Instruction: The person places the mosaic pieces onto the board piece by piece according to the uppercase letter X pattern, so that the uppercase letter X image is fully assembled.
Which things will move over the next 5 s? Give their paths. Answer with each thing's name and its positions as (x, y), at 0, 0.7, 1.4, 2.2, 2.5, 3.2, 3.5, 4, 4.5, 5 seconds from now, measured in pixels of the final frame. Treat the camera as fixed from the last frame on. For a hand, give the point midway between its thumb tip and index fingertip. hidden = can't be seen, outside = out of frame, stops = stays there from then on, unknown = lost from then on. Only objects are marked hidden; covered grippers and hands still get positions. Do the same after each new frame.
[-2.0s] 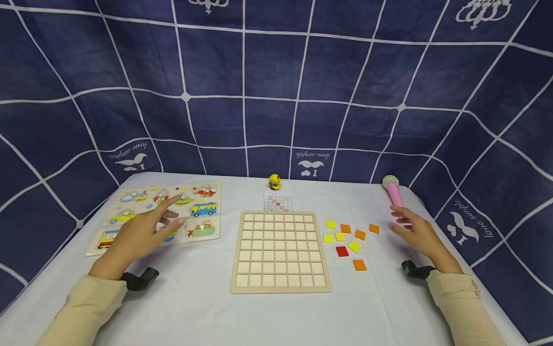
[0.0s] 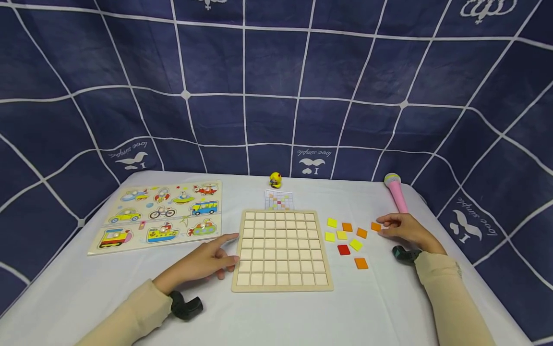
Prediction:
orange square mosaic tile: (376, 227) (375, 225) (361, 222) (345, 219) (339, 216) (316, 213) (309, 213) (297, 213) (287, 214) (280, 214)
right hand: (379, 230) (379, 229) (364, 226) (346, 222) (341, 220) (319, 217) (311, 216) (298, 216) (289, 216) (281, 216)

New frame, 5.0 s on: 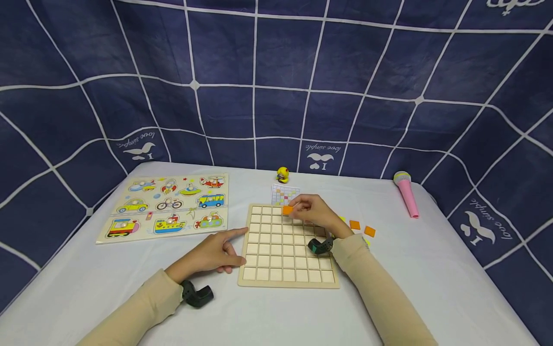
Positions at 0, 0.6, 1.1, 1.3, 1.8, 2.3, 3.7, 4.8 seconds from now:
orange square mosaic tile: (288, 210) (279, 211) (272, 214) (269, 216) stops
right hand: (288, 212) (276, 214) (270, 217) (266, 218) (265, 221) (268, 218) (326, 226) (338, 239)

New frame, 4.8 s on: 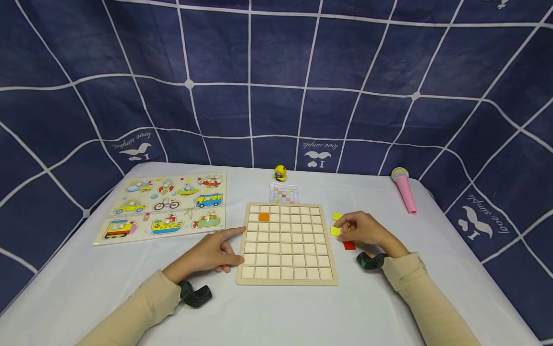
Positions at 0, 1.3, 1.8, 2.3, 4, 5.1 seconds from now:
yellow square mosaic tile: (335, 231) (323, 219) (312, 215) (306, 216) stops
right hand: (336, 237) (324, 223) (312, 219) (306, 219) (317, 216) (367, 255)

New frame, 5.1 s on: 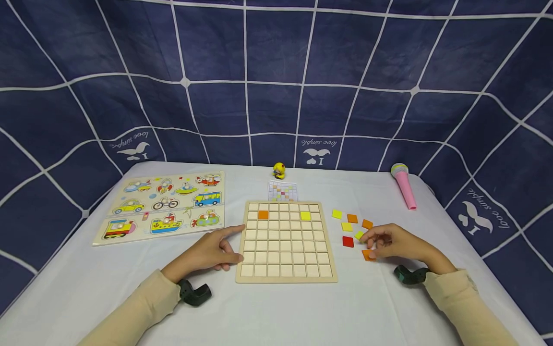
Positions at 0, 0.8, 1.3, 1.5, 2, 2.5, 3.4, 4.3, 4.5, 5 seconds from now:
orange square mosaic tile: (368, 255) (368, 255) (363, 248) (357, 243) (341, 232) (328, 229) (305, 225) (287, 221) (283, 222) (278, 222)
right hand: (366, 252) (373, 259) (368, 252) (362, 248) (344, 237) (330, 232) (307, 229) (286, 224) (283, 224) (277, 226)

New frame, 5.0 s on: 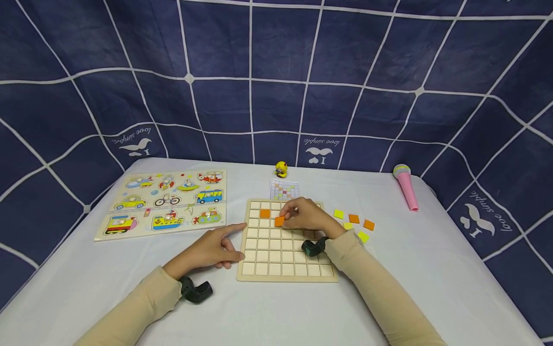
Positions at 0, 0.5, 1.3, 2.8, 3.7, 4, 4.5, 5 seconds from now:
yellow square mosaic tile: (364, 236) (364, 236) (364, 236) (364, 236) (363, 239) (362, 238) (361, 234) (347, 232)
right hand: (279, 225) (276, 227) (293, 218) (365, 233) (365, 242) (365, 243) (362, 239) (351, 237)

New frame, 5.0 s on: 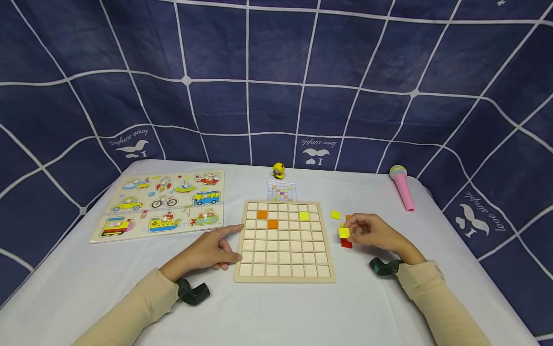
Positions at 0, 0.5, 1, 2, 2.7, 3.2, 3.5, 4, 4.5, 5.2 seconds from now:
yellow square mosaic tile: (344, 233) (328, 229) (314, 223) (297, 224) stops
right hand: (348, 238) (331, 234) (316, 228) (296, 227) (299, 226) (321, 228) (335, 235) (347, 242) (349, 245) (347, 249)

